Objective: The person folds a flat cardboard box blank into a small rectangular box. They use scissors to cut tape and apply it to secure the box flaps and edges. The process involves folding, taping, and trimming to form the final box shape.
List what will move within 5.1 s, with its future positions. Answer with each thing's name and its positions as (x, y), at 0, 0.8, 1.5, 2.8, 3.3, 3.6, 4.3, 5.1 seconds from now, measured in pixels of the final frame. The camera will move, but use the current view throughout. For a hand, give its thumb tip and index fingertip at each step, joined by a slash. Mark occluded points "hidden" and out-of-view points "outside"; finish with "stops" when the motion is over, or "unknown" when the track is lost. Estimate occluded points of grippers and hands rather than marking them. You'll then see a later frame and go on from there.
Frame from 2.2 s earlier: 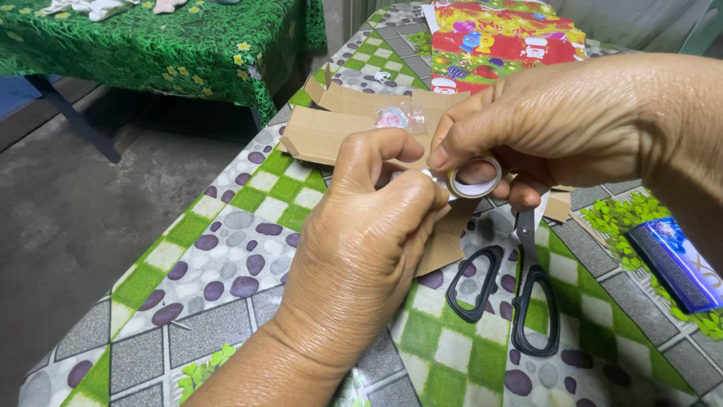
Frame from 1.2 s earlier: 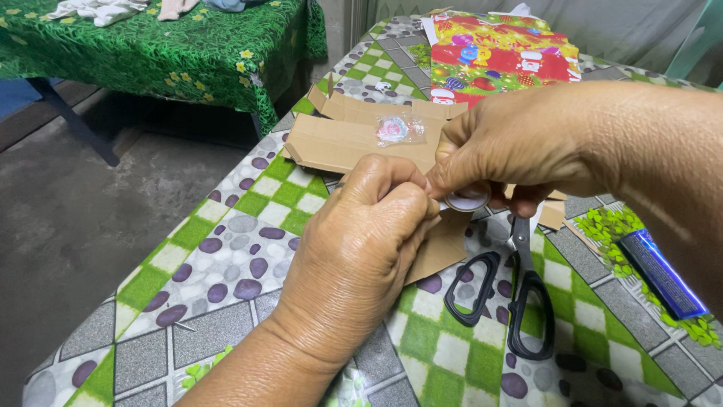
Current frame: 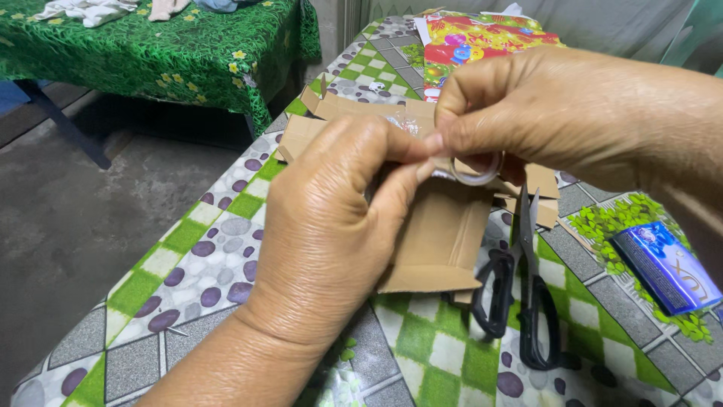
small brown cardboard box: (438, 232) (456, 224) (463, 235) (399, 227) (411, 250) (397, 244) (470, 229) (437, 206)
small yellow tape roll: (476, 165) (467, 141) hidden (443, 159) (430, 190) (385, 175) (467, 160) (430, 145)
black-handled scissors: (521, 283) (521, 283) (521, 283) (521, 283) (521, 283) (521, 283) (507, 272) (589, 283)
left hand: (425, 169)/(409, 159) (409, 143)/(397, 141) (405, 182)/(391, 173) (361, 155)/(360, 114) (413, 173)/(389, 178) (405, 191)/(392, 190) (486, 186)/(478, 179) (429, 164)/(441, 157)
right hand: (437, 141)/(452, 157) (459, 151)/(439, 158) (434, 183)/(436, 172) (448, 153)/(440, 124) (466, 172)/(444, 153) (477, 187)/(457, 155) (476, 305)/(523, 266) (589, 276)/(548, 240)

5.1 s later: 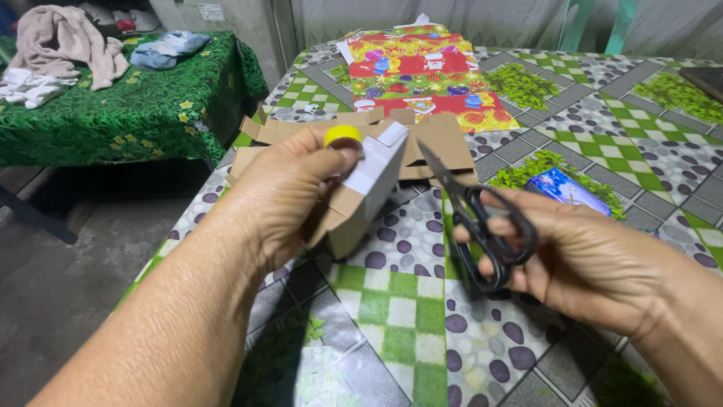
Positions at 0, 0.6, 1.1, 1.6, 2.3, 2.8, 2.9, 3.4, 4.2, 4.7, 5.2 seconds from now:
small brown cardboard box: (364, 190) (325, 173) (350, 167) (357, 150) (366, 174) (367, 170) (367, 171) (378, 177) (405, 198) (385, 191) (364, 199)
small yellow tape roll: (343, 141) (297, 111) (313, 107) (310, 102) (321, 125) (317, 127) (311, 130) (320, 141) (352, 149) (331, 144) (288, 130)
black-handled scissors: (474, 215) (443, 200) (440, 180) (436, 168) (434, 174) (439, 184) (457, 169) (450, 222) (387, 165) stops
left hand: (347, 156)/(356, 149) (299, 104)/(314, 108) (313, 106)/(325, 110) (305, 100)/(318, 108) (317, 125)/(332, 141) (309, 130)/(326, 146) (305, 127)/(324, 139) (310, 136)/(328, 150) (351, 144)/(367, 151) (322, 140)/(339, 153) (280, 126)/(300, 136)
right hand: (489, 214)/(462, 196) (511, 162)/(425, 220) (482, 161)/(424, 200) (468, 165)/(418, 193) (463, 169)/(422, 195) (473, 187)/(435, 211) (503, 178)/(452, 197) (454, 239)/(458, 210) (414, 144)/(404, 154) (402, 154)/(382, 166) (388, 184)/(383, 175)

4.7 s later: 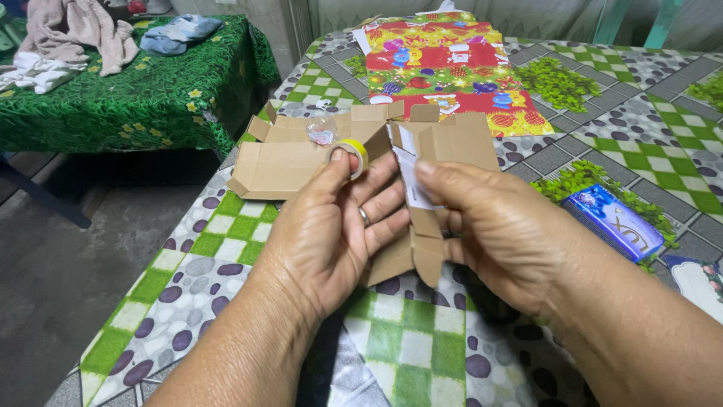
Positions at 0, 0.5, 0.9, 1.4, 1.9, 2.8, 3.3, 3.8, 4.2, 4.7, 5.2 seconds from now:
small brown cardboard box: (407, 209) (383, 214) (376, 229) (379, 237) (376, 234) (380, 235) (395, 191) (366, 188) (399, 201) (400, 229) (430, 240)
small yellow tape roll: (349, 158) (304, 144) (312, 156) (327, 161) (288, 226) (265, 259) (252, 279) stops
left hand: (339, 150)/(357, 166) (294, 135)/(315, 147) (314, 162)/(320, 165) (332, 174)/(346, 182) (296, 240)/(285, 233) (353, 287)/(362, 280) (419, 236)/(411, 227) (449, 214)/(442, 187) (375, 172)/(349, 146) (376, 192)/(375, 198) (397, 166)/(409, 200)
right hand: (427, 169)/(404, 179) (410, 201)/(404, 188) (400, 213)/(397, 205) (410, 212)/(413, 199) (429, 232)/(435, 220) (436, 249)/(439, 236) (451, 214)/(438, 192) (457, 199)/(439, 186) (459, 192)/(451, 181) (452, 177)/(443, 175) (427, 163)/(436, 160)

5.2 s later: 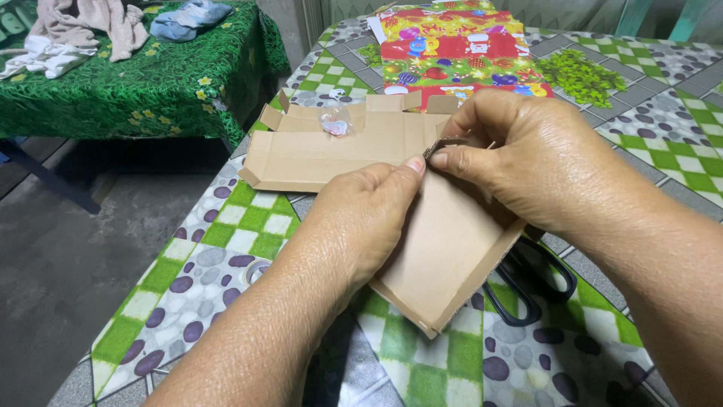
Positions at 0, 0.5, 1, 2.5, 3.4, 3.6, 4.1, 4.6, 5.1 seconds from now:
small brown cardboard box: (446, 243) (468, 247) (473, 246) (453, 236) (458, 201) (459, 198) (442, 236) (411, 263) (416, 277)
left hand: (415, 165)/(425, 200) (436, 170)/(451, 200) (458, 166)/(459, 185) (420, 161)/(432, 161) (432, 157)/(412, 129) (435, 163)/(413, 137) (413, 183)/(420, 173) (398, 206)/(397, 207) (401, 234)/(406, 222)
right hand: (446, 162)/(456, 159) (463, 143)/(456, 154) (441, 148)/(420, 131) (468, 162)/(457, 164) (478, 138)/(462, 129) (480, 131)/(463, 125) (487, 168)/(466, 165) (519, 249)/(529, 257) (507, 280)/(516, 234)

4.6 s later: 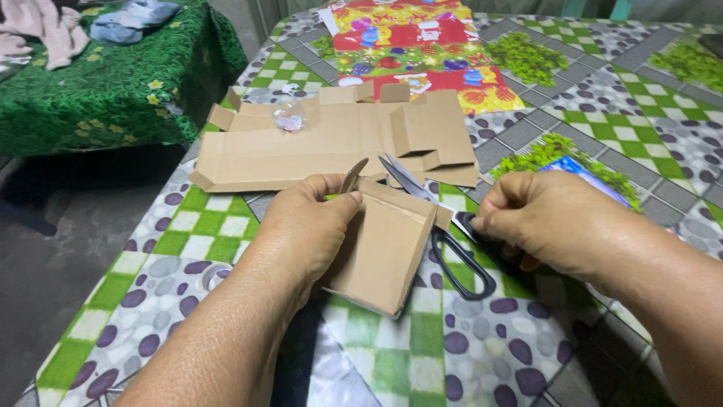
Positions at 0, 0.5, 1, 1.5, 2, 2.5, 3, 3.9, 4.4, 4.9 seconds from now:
small brown cardboard box: (378, 246) (384, 258) (315, 223) (277, 219) (284, 215) (276, 206) (269, 210) (384, 229) (404, 233) (401, 228)
black-handled scissors: (454, 232) (460, 238) (454, 224) (460, 231) (455, 214) (458, 205) (451, 208) (474, 248) stops
left hand: (361, 191)/(362, 194) (365, 218)/(370, 207) (330, 186)/(338, 180) (320, 184)/(330, 207) (342, 192)/(363, 215) (344, 193)/(366, 215) (349, 189)/(370, 211) (351, 192)/(346, 183) (358, 185)/(353, 199) (346, 174)/(336, 151)
right hand: (480, 224)/(490, 230) (470, 255)/(477, 210) (482, 247)/(462, 225) (458, 262)/(448, 218) (459, 257)/(448, 206) (455, 246)/(444, 195) (447, 244)/(441, 213) (453, 150)/(436, 167) (431, 175)/(408, 155) (419, 164)/(388, 155)

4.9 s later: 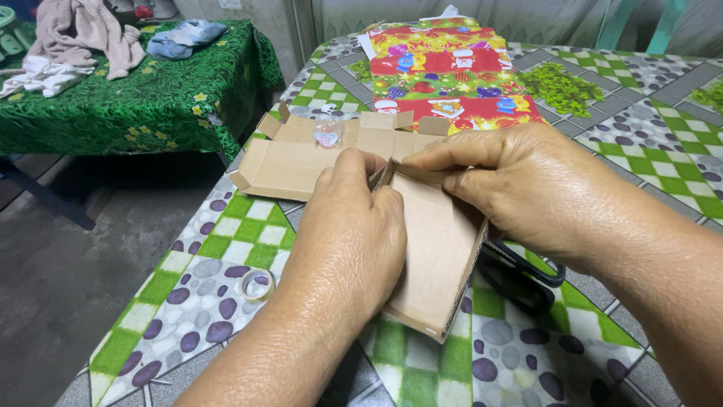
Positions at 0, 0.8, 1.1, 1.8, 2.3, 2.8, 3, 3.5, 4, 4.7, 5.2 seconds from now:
small brown cardboard box: (429, 249) (413, 191) (420, 188) (439, 190) (438, 198) (448, 182) (444, 146) (430, 179) (424, 182) (422, 180) (428, 183)
left hand: (380, 193)/(370, 170) (353, 130)/(346, 138) (361, 124)/(363, 96) (390, 128)/(370, 121) (378, 120)/(381, 106) (396, 112)/(397, 97) (403, 108)/(394, 81) (379, 147)/(382, 116) (369, 150)/(372, 119) (375, 155)/(367, 124) (381, 161)/(374, 129)
right hand: (450, 187)/(418, 176) (493, 132)/(461, 108) (488, 139)/(453, 106) (484, 133)/(470, 111) (467, 127)/(477, 100) (490, 116)/(495, 107) (487, 99)/(500, 86) (485, 125)/(474, 120) (475, 130)/(464, 123) (471, 136)/(449, 117) (473, 145)/(458, 127)

